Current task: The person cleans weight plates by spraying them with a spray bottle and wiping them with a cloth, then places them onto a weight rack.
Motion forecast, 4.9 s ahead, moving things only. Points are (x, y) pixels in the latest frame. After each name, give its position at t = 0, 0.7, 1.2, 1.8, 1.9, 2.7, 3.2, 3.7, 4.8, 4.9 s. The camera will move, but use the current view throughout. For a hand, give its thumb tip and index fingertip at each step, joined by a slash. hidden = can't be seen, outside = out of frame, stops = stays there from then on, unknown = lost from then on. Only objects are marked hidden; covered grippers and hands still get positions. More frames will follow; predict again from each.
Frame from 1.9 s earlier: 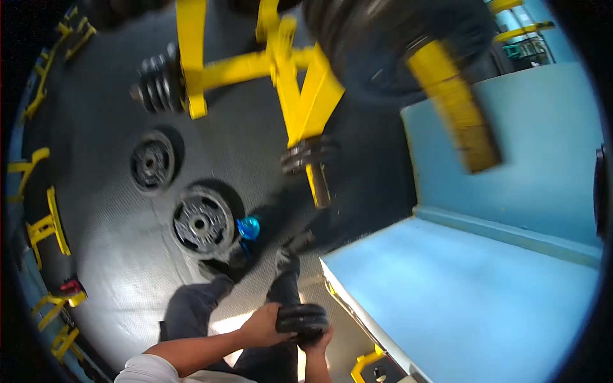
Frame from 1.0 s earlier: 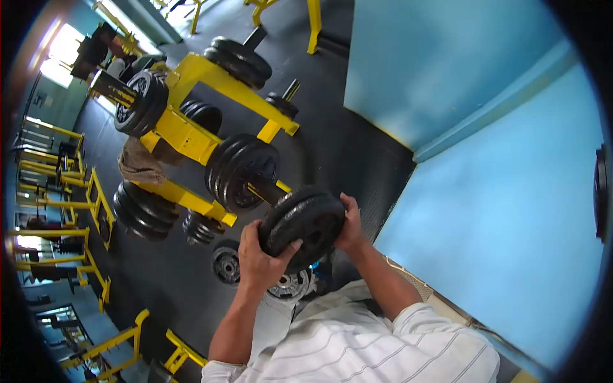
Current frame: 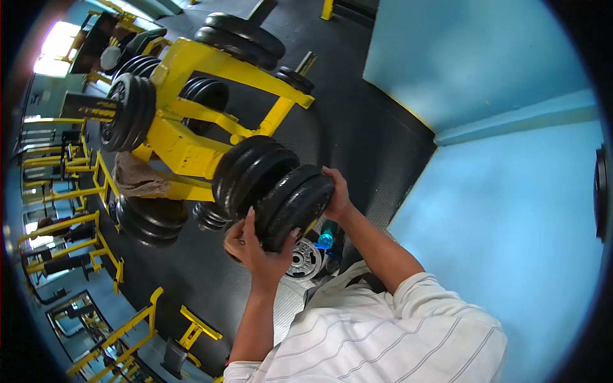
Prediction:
pair of medium black weight plates: (293, 206) (296, 190) (326, 162) hidden hidden hidden hidden hidden hidden hidden
pair of small black weight plates: (309, 194) (309, 194) (309, 194) (309, 194) (309, 192) (353, 235) (348, 232) (356, 254) (343, 258) (343, 258)
blue spray bottle: (327, 237) (327, 237) (327, 237) (327, 237) (327, 237) (327, 237) (327, 237) (327, 237) (323, 248) (321, 250)
left hand: (292, 233)/(242, 213) (281, 223)/(219, 197) (289, 300)/(267, 286) (315, 210)/(294, 202) (315, 203)/(298, 196) (355, 248)/(343, 237) (354, 242)/(341, 242) (359, 260)/(354, 259) (334, 267)/(323, 265) (336, 266)/(328, 266)
right hand: (325, 168)/(304, 174) (310, 157)/(290, 164) (348, 225)/(351, 225) (336, 159)/(335, 158) (330, 159)/(329, 158) (377, 211)/(367, 217) (355, 213)/(355, 216) (356, 238)/(360, 241) (323, 252)/(308, 248) (318, 255)/(305, 251)

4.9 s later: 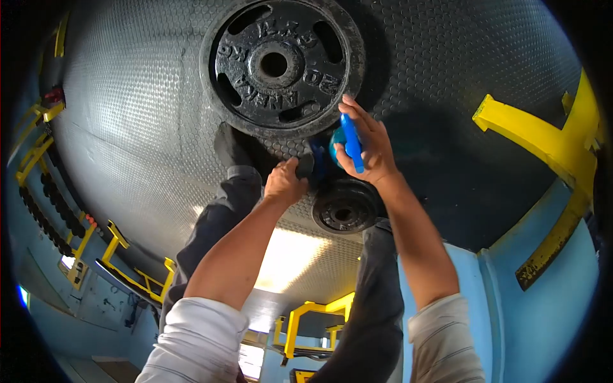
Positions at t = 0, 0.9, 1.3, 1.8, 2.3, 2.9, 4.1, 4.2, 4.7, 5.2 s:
blue spray bottle: (347, 146) (324, 112) (256, 134) (398, 111) (404, 108) stops
blue and grey cloth: (308, 165) (274, 203) (249, 184) (273, 168) (284, 152) (312, 100) (209, 43) (221, 94) (240, 91) (306, 68)
left hand: (305, 187)/(295, 162) (269, 245)/(256, 220) (244, 222)/(229, 204) (261, 209)/(245, 190) (291, 190)/(277, 178) (251, 173)/(249, 153) (172, 147)/(184, 139) (173, 146)/(184, 136) (191, 160)/(201, 151) (206, 168)/(217, 161)
right hand: (337, 152)/(344, 108) (303, 96)/(312, 81) (234, 124)/(243, 105) (383, 106)/(424, 91) (372, 170)/(382, 168) (304, 114)/(314, 92) (200, 62)/(214, 54) (213, 118)/(210, 98) (218, 108)/(228, 85) (292, 92)/(304, 87)

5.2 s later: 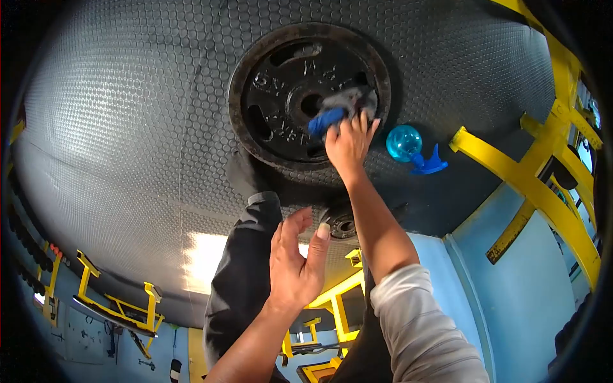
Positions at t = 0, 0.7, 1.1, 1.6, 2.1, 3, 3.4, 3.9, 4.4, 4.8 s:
large black 20 kg weight plate: (309, 99) (309, 99) (309, 99) (303, 96) (298, 93) (313, 117) (263, 93) (245, 48) (278, 77) (286, 77)
blue spray bottle: (409, 146) (409, 146) (409, 146) (409, 146) (409, 146) (409, 146) (409, 146) (409, 146) (373, 147) (331, 174)
blue and grey cloth: (340, 111) (380, 60) (302, 199) (383, 290) (415, 281) (397, 294) (436, 288) (448, 210) stops
left hand: (325, 231)/(309, 216) (335, 231)/(318, 217) (313, 224)/(296, 210) (330, 172)/(330, 152) (321, 166)/(327, 151) (345, 213)/(339, 161) (346, 179)/(307, 118) (347, 34)/outside (442, 99)/(352, 10) (442, 107)/(349, 9)
right hand: (329, 134)/(337, 129) (361, 71)/(377, 54) (299, 204)/(296, 198) (352, 297)/(349, 289) (364, 291)/(361, 281) (355, 288)/(352, 279) (364, 271)/(361, 260) (387, 179)/(417, 174) (379, 172)/(404, 137) (335, 175)/(338, 143)

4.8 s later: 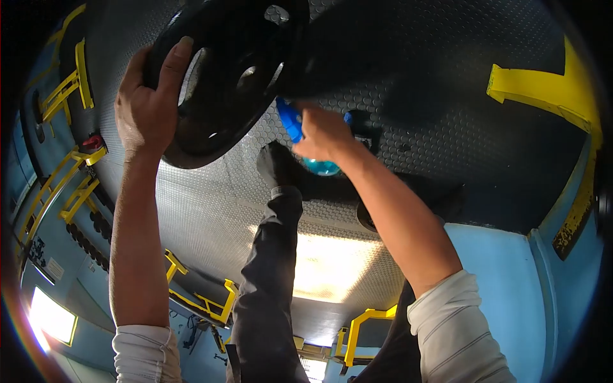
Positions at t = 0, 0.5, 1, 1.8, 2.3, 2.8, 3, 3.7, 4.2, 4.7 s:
large black 20 kg weight plate: (230, 77) (228, 76) (225, 74) (222, 54) (224, 54) (212, 76) (223, 74) (235, 57) (217, 112) (221, 43)
blue spray bottle: (308, 144) (297, 144) (406, 108) stops
blue and grey cloth: (360, 132) (360, 132) (360, 132) (214, 48) (229, 126) (294, 40) (285, 90) (315, 38) (189, 80) (177, 127)
left hand: (185, 48)/(153, 49) (186, 44)/(156, 47) (187, 44)/(158, 45) (176, 41)/(151, 44) (176, 40)/(157, 47) (138, 61)/(164, 43) (171, 57)/(170, 53) (163, 64)/(180, 66) (200, 129)/(189, 99) (209, 173)/(192, 144)
right hand: (297, 141)/(295, 111) (302, 155)/(297, 117) (386, 141)/(429, 133) (188, 71)/(228, 28) (227, 124)/(228, 117) (252, 55)/(271, 42) (263, 93)/(268, 86) (291, 25)/(296, 17) (172, 89)/(168, 44) (163, 119)/(165, 74)

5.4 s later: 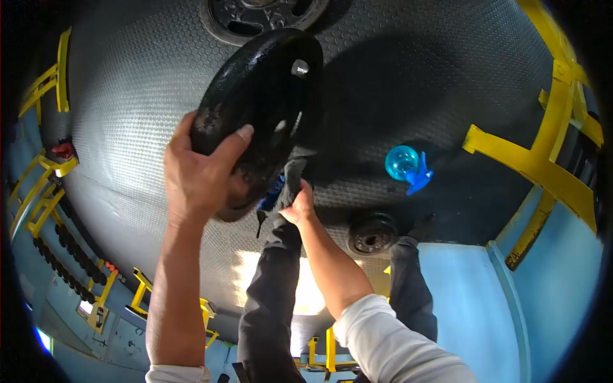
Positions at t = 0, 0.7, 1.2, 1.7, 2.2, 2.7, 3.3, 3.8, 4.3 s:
large black 20 kg weight plate: (261, 117) (286, 140) (290, 205) (310, 154) (301, 142) (301, 146) (314, 224) (447, 364) (487, 299)
blue and grey cloth: (283, 190) (303, 187) (300, 115) (399, 135) (387, 127) stops
left hand: (246, 134)/(226, 122) (200, 139)/(290, 159) (194, 162)/(290, 152) (337, 241)/(315, 222) (298, 222)/(284, 204) (339, 266)/(310, 219) (219, 337)/(209, 324) (418, 298)/(394, 295) (465, 271)/(462, 272)
right hand: (292, 173)/(285, 176) (275, 216)/(260, 205) (301, 168)/(275, 113) (407, 178)/(412, 159) (260, 238)/(306, 194) (298, 210)/(328, 169) (321, 306)/(340, 279) outside (495, 339)/(497, 326)

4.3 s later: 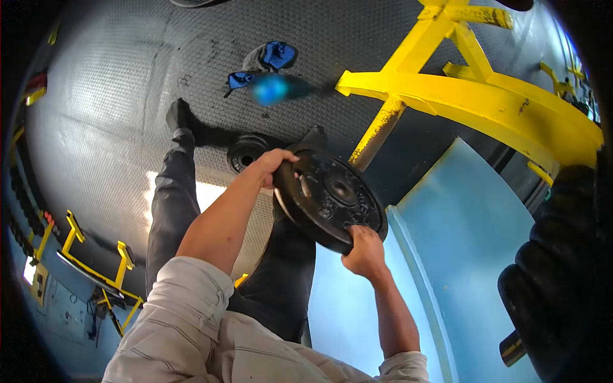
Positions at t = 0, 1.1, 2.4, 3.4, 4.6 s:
large black 20 kg weight plate: (330, 198) (372, 147) (391, 109) stops
blue spray bottle: (269, 90) (269, 90) (269, 90) (206, 166) (142, 136)
left hand: (296, 158)/(299, 164) (331, 98)/(330, 105) (200, 140)/(203, 141) (201, 159)/(194, 140) (112, 87)/(113, 75)
right hand: (349, 251)/(349, 233) (412, 194)/(409, 175) (261, 114)/(287, 106) (208, 182)/(219, 148) (102, 121)/(121, 91)

